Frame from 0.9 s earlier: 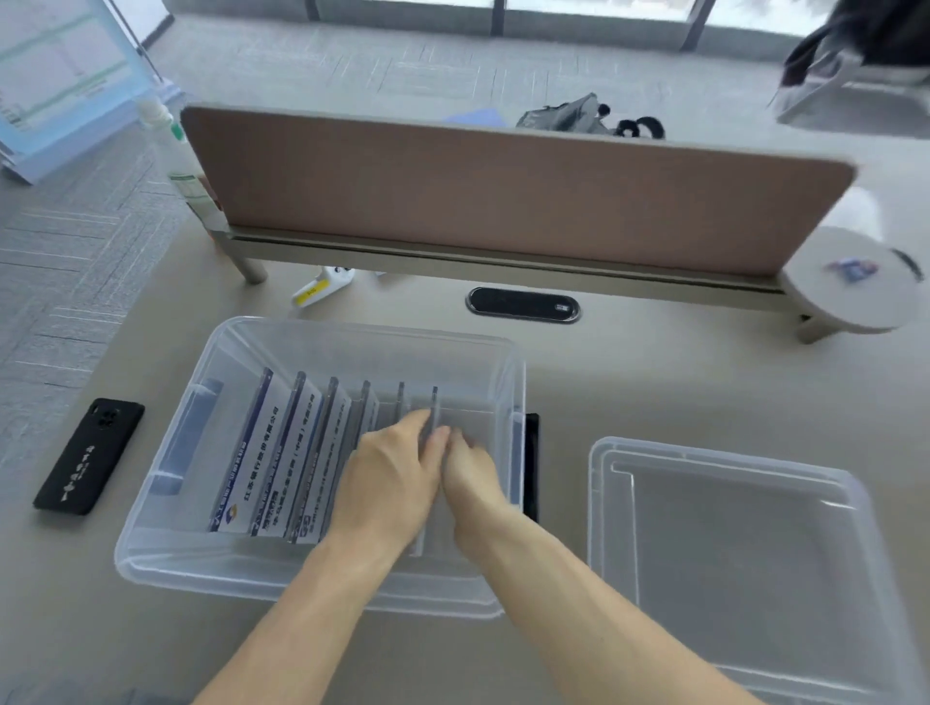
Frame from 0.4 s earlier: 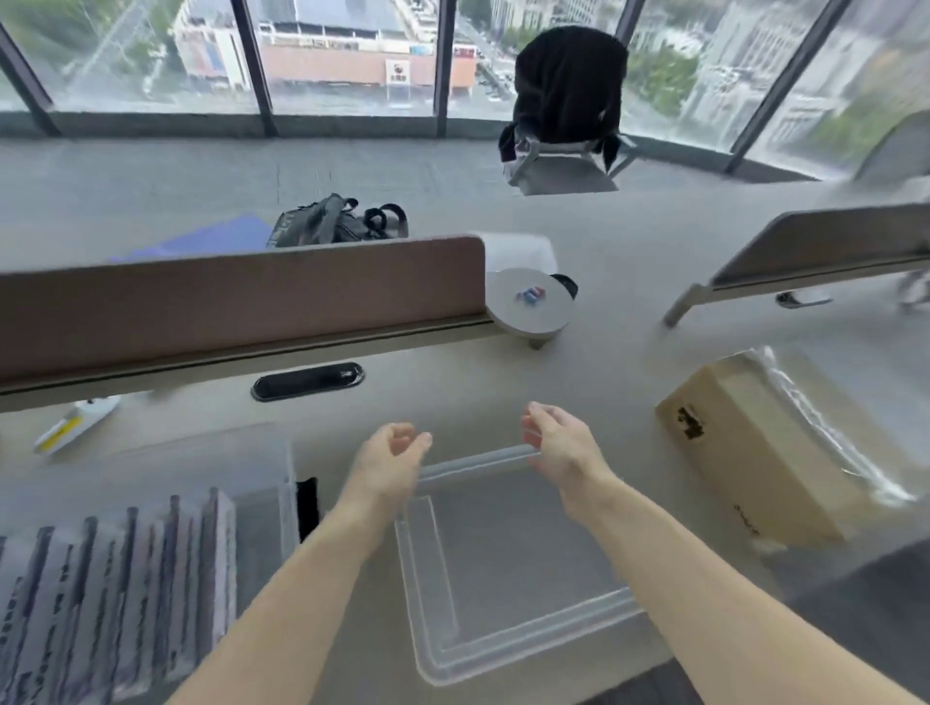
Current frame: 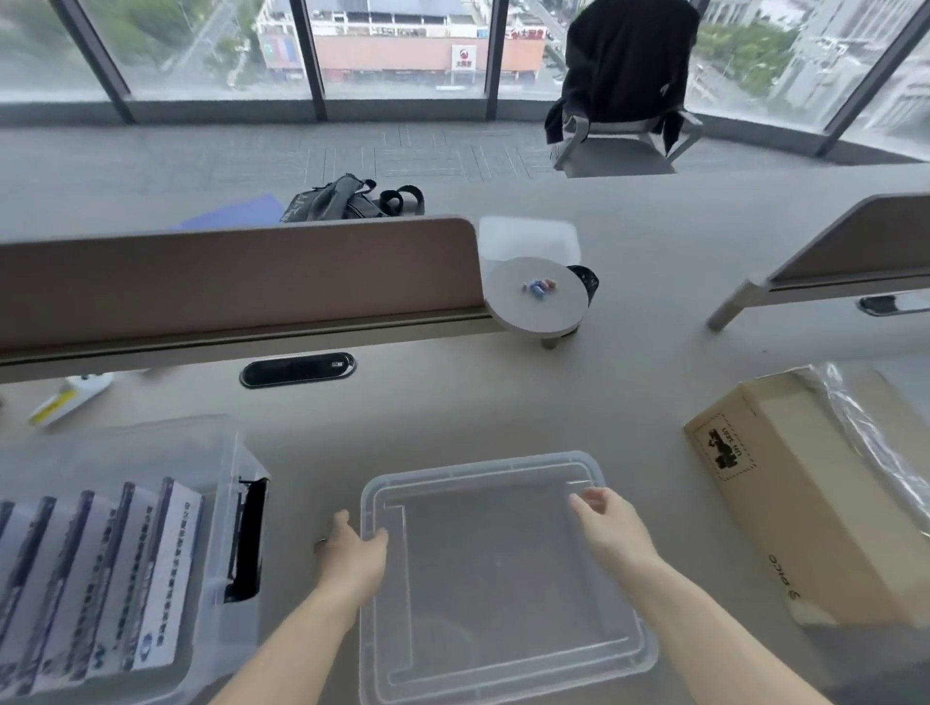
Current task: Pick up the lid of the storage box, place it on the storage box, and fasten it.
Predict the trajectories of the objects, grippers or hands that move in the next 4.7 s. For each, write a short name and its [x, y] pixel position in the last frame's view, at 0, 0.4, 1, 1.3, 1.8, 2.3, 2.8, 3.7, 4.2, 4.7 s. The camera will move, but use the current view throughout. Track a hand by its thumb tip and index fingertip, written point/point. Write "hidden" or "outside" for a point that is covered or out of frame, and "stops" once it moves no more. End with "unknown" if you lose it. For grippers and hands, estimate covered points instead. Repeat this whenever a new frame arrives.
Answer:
clear plastic box lid: [501, 579] [504, 571] [490, 538] [482, 461] [309, 316] [35, 475] outside outside outside [2, 601]
left hand: [380, 529]/[342, 511] [390, 570]/[371, 567] [361, 522]/[356, 512] [325, 442]/[320, 430] outside/[0, 305] outside outside outside outside outside
right hand: [574, 497]/[582, 495] [592, 519]/[623, 511] [592, 505]/[618, 492] [604, 428]/[632, 412] [721, 227]/[607, 271] [457, 342]/[480, 340] [88, 462]/[67, 449] [117, 515]/[148, 466] [169, 519]/[177, 502] [173, 522]/[188, 494]

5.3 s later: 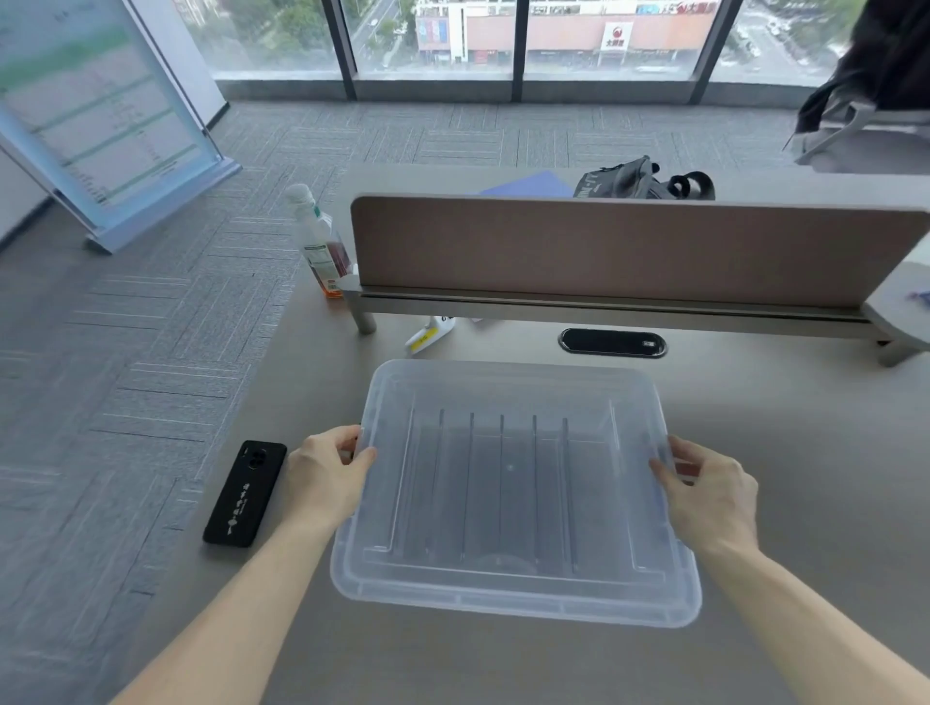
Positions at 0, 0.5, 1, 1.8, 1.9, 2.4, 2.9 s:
left hand: [371, 447]/[371, 436] [371, 448]/[329, 432] [373, 453]/[350, 444] [371, 455]/[357, 456] [380, 459]/[354, 452] [499, 452]/[483, 395] [501, 457]/[481, 399]
right hand: [657, 459]/[662, 439] [646, 467]/[695, 459] [656, 488]/[667, 483] [660, 481]/[662, 495] [641, 477]/[660, 481] [520, 461]/[542, 404] [520, 465]/[543, 413]

